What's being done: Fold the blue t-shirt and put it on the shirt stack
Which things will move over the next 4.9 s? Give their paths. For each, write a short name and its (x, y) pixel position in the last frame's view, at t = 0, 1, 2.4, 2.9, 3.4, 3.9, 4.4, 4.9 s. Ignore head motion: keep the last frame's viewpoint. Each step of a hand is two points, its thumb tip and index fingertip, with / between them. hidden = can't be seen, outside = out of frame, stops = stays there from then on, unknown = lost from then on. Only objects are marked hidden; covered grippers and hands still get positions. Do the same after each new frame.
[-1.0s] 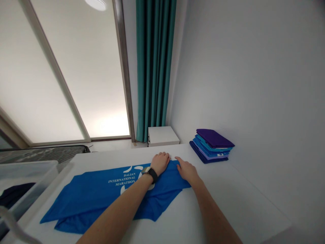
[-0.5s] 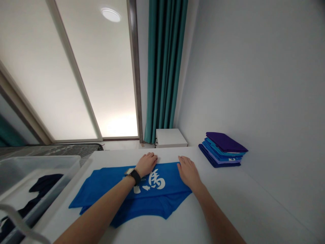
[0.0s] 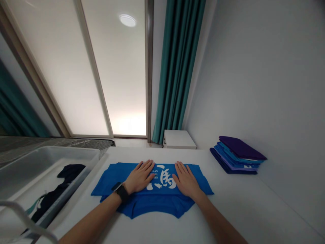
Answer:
blue t-shirt with white print: (156, 186) (156, 186) (156, 186) (160, 185) (160, 185) (159, 183) (160, 168) (159, 165)
left hand: (155, 175)/(156, 164) (143, 179)/(144, 164) (144, 190)/(150, 175) (131, 164)/(135, 162) (125, 168)/(126, 167) (123, 166)/(125, 165) (126, 152)/(128, 154) (121, 152)/(124, 151)
right hand: (173, 175)/(176, 164) (177, 172)/(181, 162) (166, 188)/(165, 175) (186, 167)/(182, 161) (192, 171)/(190, 169) (192, 166)/(191, 165) (193, 153)/(190, 155) (197, 155)/(194, 154)

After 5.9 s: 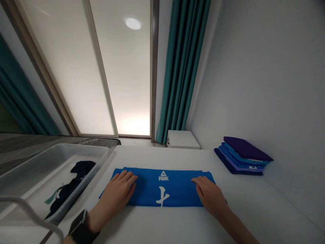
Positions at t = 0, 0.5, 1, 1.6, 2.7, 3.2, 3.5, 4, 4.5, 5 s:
blue t-shirt with white print: (163, 187) (163, 187) (163, 189) (164, 183) (165, 182) (164, 181) stops
left hand: (133, 183)/(137, 180) (134, 174)/(136, 171) (128, 178)/(128, 177) (134, 167)/(132, 169) (115, 194)/(116, 190) (132, 160)/(132, 158) (133, 158)/(132, 161) (132, 160)/(133, 161) (135, 158)/(136, 155) (136, 160)/(140, 162)
right hand: (198, 184)/(190, 181) (195, 178)/(191, 174) (198, 179)/(196, 177) (195, 172)/(195, 173) (138, 167)/(135, 164) (184, 162)/(184, 163) (186, 162)/(185, 164) (188, 167)/(182, 161) (180, 162)/(180, 163) (180, 163)/(178, 164)

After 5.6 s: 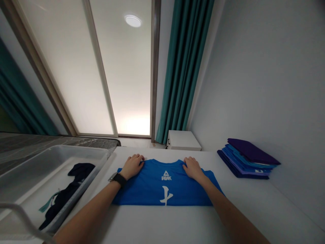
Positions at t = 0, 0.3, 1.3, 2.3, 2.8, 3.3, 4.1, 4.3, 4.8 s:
left hand: (143, 162)/(144, 161) (142, 160)/(146, 157) (114, 179)/(118, 175) (115, 196)/(118, 196) (116, 197)/(119, 193) (115, 197)/(119, 194) (107, 186)/(111, 186) (113, 176)/(115, 176) (119, 169)/(119, 170)
right hand: (185, 164)/(185, 164) (186, 163)/(184, 159) (158, 186)/(157, 173) (134, 165)/(127, 165) (130, 168)/(127, 167) (132, 163)/(129, 164) (111, 209)/(113, 189) (111, 208)/(113, 190) (110, 211)/(109, 192)

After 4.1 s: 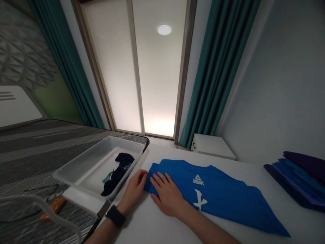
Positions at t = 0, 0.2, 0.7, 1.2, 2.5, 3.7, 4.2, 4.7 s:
left hand: (147, 175)/(149, 176) (150, 167)/(150, 167) (153, 162)/(153, 164) (154, 162)/(154, 164) (153, 161)/(153, 164) (169, 179)/(168, 166) (168, 179)/(168, 166) (164, 176)/(164, 163)
right hand: (150, 195)/(150, 178) (151, 194)/(150, 179) (150, 197)/(148, 180) (147, 205)/(143, 188) (148, 204)/(142, 188) (187, 167)/(187, 160) (184, 173)/(183, 163) (198, 187)/(196, 173)

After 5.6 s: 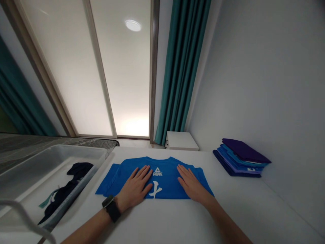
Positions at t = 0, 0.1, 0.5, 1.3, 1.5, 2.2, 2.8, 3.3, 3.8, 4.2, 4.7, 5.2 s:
left hand: (152, 185)/(154, 170) (159, 186)/(161, 171) (197, 188)/(197, 175) (198, 189)/(199, 176) (196, 187)/(203, 180) (203, 192)/(206, 196) (203, 193)/(208, 193) (203, 194)/(206, 191) (203, 194)/(205, 193) (197, 176)/(203, 177) (193, 169)/(197, 169) (191, 165)/(193, 163)
right hand: (178, 177)/(177, 167) (182, 177)/(180, 167) (205, 179)/(201, 169) (207, 179)/(201, 170) (206, 180)/(201, 170) (206, 181)/(201, 172) (208, 187)/(202, 174) (208, 180)/(204, 172) (200, 168)/(202, 170) (206, 170)/(202, 166) (202, 173)/(199, 166) (202, 173)/(200, 166)

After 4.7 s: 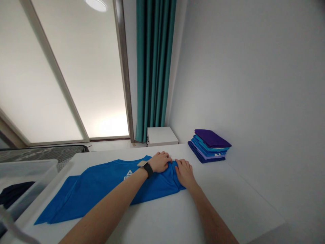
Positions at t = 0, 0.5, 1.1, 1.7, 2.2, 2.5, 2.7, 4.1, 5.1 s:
left hand: (168, 164)/(171, 163) (166, 161)/(168, 159) (167, 162)/(168, 160) (145, 162)/(149, 156) (92, 175)/(98, 168) (84, 175)/(87, 169) (84, 174)/(87, 169) (83, 177)/(88, 170) (67, 184)/(64, 188)
right hand: (177, 166)/(175, 160) (177, 167)/(175, 160) (174, 172)/(170, 167) (175, 172)/(170, 168) (174, 173)/(170, 168) (175, 171)/(170, 168) (172, 162)/(169, 159) (166, 162)/(162, 159) (170, 178)/(173, 180)

